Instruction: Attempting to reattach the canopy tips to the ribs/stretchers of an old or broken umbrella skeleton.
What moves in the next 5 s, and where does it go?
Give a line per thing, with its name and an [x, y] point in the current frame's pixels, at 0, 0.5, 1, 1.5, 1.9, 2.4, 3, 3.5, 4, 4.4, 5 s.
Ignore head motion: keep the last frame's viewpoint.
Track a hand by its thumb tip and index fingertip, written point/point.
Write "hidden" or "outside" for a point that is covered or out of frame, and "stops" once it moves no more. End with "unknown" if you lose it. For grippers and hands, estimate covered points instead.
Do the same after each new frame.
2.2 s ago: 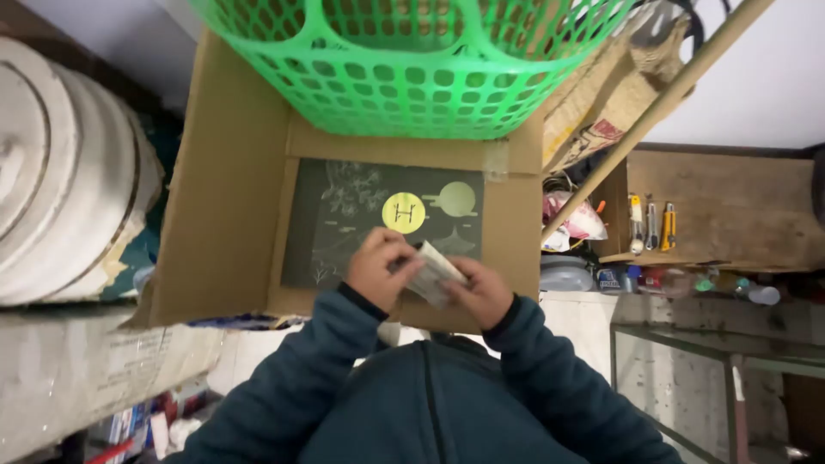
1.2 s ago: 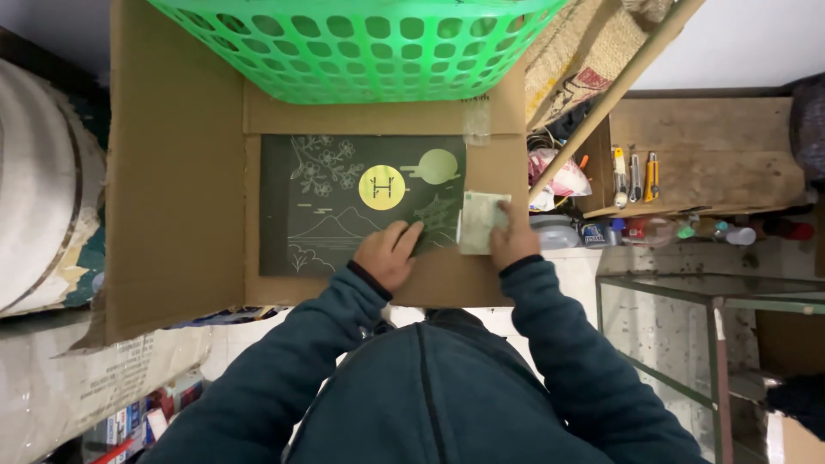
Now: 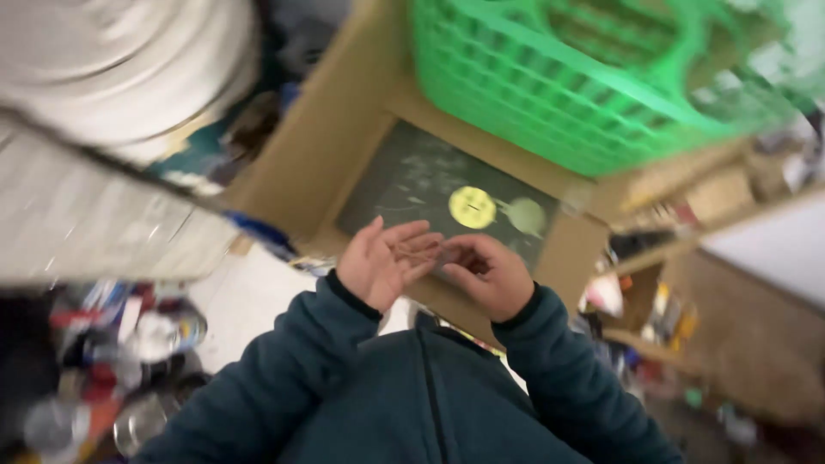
tan rubber band: hidden [290, 317] [158, 456] outside outside outside outside outside outside outside outside
left hand: [379, 217]/[426, 225] [282, 348]/[285, 309] [127, 459]/[127, 419] outside/[35, 447] outside/[26, 455] outside outside outside outside outside outside
right hand: [449, 271]/[446, 247] [300, 317]/[295, 312] [175, 449]/[174, 449] outside outside outside/[138, 459] [127, 442]/[128, 440] outside outside [141, 460]/[140, 453] outside

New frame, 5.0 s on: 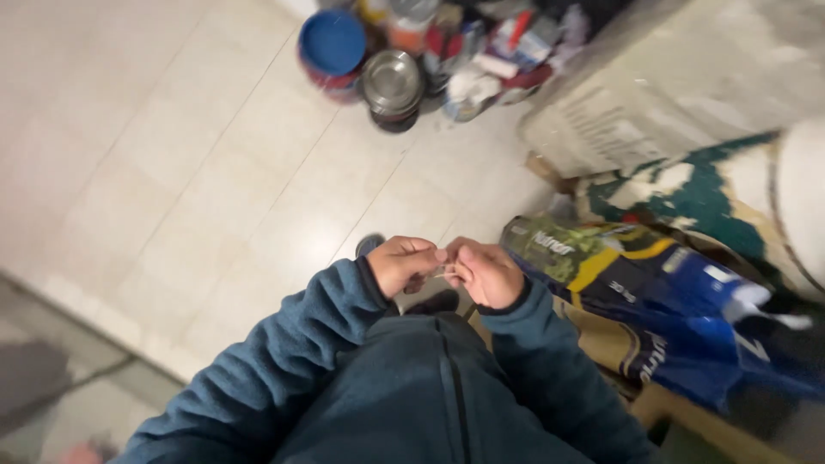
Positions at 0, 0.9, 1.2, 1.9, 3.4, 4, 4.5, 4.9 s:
tan rubber band: [445, 271] [340, 157] [359, 139] [343, 113] [568, 180] [525, 161] [504, 183] [469, 199]
tan rubber band: hidden hidden [449, 93] [390, 144] hidden hidden hidden hidden
black-handled paintbrush: [445, 32] hidden hidden [394, 86] [614, 173] [590, 163] [568, 170] [537, 175]
left hand: [438, 252]/[432, 271] [323, 151]/[343, 154] [352, 145]/[361, 138] [344, 136]/[344, 108] [534, 302]/[586, 187] [496, 226]/[522, 134] [404, 142]/[417, 128] [437, 190]/[449, 194]
right hand: [471, 249]/[449, 266] [431, 118]/[432, 125] [453, 67]/[458, 74] [397, 136]/[387, 139] [587, 188]/[612, 152] [541, 187]/[561, 150] [505, 199]/[517, 164] [476, 218]/[474, 183]

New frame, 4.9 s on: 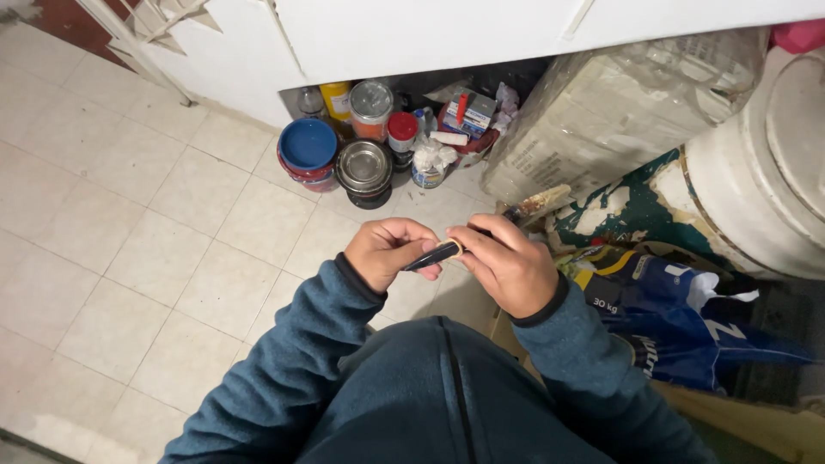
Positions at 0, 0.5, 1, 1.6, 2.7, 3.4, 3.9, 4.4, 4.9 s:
tan rubber band: [455, 246] [448, 255] [437, 265] [439, 257] [442, 270] [430, 261] [434, 257] [430, 245] [419, 279]
black-handled paintbrush: [503, 219] [497, 228] [489, 231] [491, 229] [463, 259] [464, 247] [464, 247] [494, 231] [446, 271]
left hand: [429, 245]/[439, 247] [412, 240]/[427, 241] [426, 266]/[441, 255] [417, 248]/[422, 249] [411, 267]/[416, 277] [390, 244]/[385, 270] [403, 277]/[399, 281] [399, 283]/[411, 254] [413, 269]/[409, 274]
right hand: [464, 258]/[456, 231] [457, 263]/[447, 235] [448, 273]/[437, 244] [451, 269]/[444, 243] [446, 283]/[436, 264] [442, 265]/[437, 253] [453, 260]/[447, 249] [443, 250]/[452, 232] [428, 289]/[420, 276]

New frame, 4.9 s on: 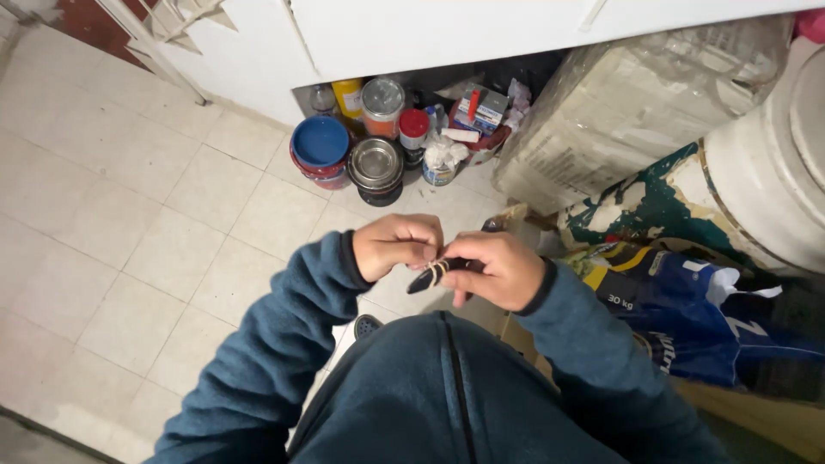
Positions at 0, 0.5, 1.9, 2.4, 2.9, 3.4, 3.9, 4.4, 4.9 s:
tan rubber band: [437, 269] [443, 235] [450, 208] [451, 220] [446, 227] [450, 228] [453, 230] [451, 234] [419, 233]
black-handled paintbrush: [464, 262] [467, 236] [440, 204] [452, 216] [448, 221] [450, 221] [451, 225] [498, 212] [477, 177]
left hand: [431, 259]/[427, 265] [431, 220]/[439, 239] [428, 219]/[433, 209] [433, 218]/[436, 215] [433, 224]/[436, 220] [432, 223]/[438, 219] [435, 226]/[436, 225] [437, 250]/[434, 237] [421, 246]/[415, 237]
right hand: [446, 280]/[438, 267] [448, 246]/[441, 247] [448, 215]/[440, 223] [470, 204]/[449, 227] [465, 217]/[444, 230] [454, 224]/[442, 232] [456, 233]/[446, 236] [457, 244]/[456, 220] [488, 232]/[481, 225]

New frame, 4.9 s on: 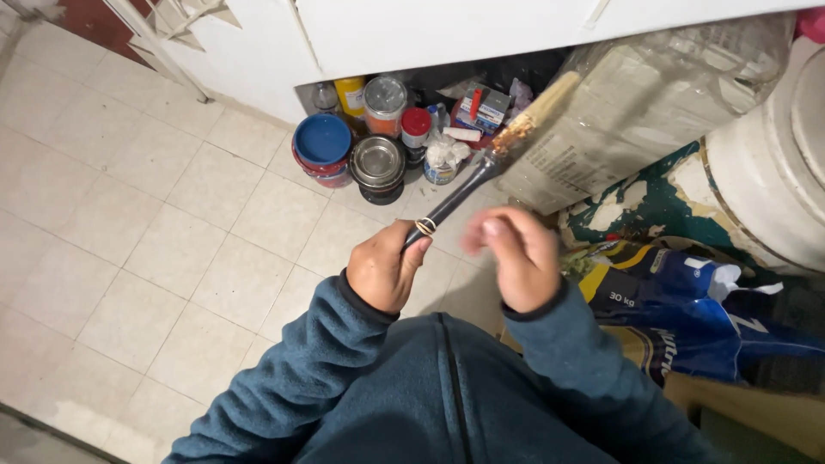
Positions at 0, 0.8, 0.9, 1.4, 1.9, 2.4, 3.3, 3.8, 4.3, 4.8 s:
tan rubber band: [425, 227] [441, 249] [440, 247] [440, 240] [450, 236] [429, 240] [418, 236] [431, 221] hidden hidden
black-handled paintbrush: [483, 171] [509, 205] [506, 204] [501, 185] [497, 176] [474, 191] [460, 198] [464, 181] [386, 189] [405, 154]
left hand: [427, 240]/[420, 231] [445, 263]/[444, 268] [446, 264]/[443, 270] [426, 237]/[439, 274] [443, 260]/[430, 242] [417, 252]/[417, 255] [409, 247]/[407, 259] [425, 225]/[418, 239] [353, 233]/[346, 246] [382, 180]/[383, 190]
right hand: [493, 226]/[486, 220] [459, 243]/[448, 234] [453, 246]/[444, 239] [473, 227]/[457, 203] [470, 216]/[464, 207] [452, 228]/[443, 215] [447, 232]/[433, 226] [452, 213]/[443, 208] [400, 287]/[399, 279] [399, 281]/[394, 277]

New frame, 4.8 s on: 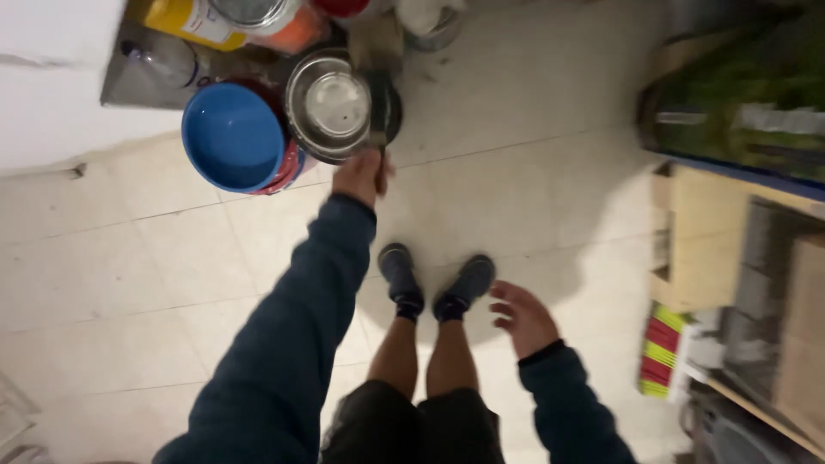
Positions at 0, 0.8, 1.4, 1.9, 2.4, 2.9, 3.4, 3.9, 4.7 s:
black-handled paintbrush: [379, 90] [339, 14] outside outside hidden hidden hidden hidden hidden
left hand: [372, 150]/[386, 161] [352, 42]/[363, 49] [323, 311]/[316, 314] [250, 348]/[244, 347] [157, 447]/[159, 437] outside outside outside outside
right hand: [515, 297]/[500, 284] [483, 219]/[473, 211] [534, 317]/[523, 299] [615, 432]/[600, 400] outside outside outside outside outside

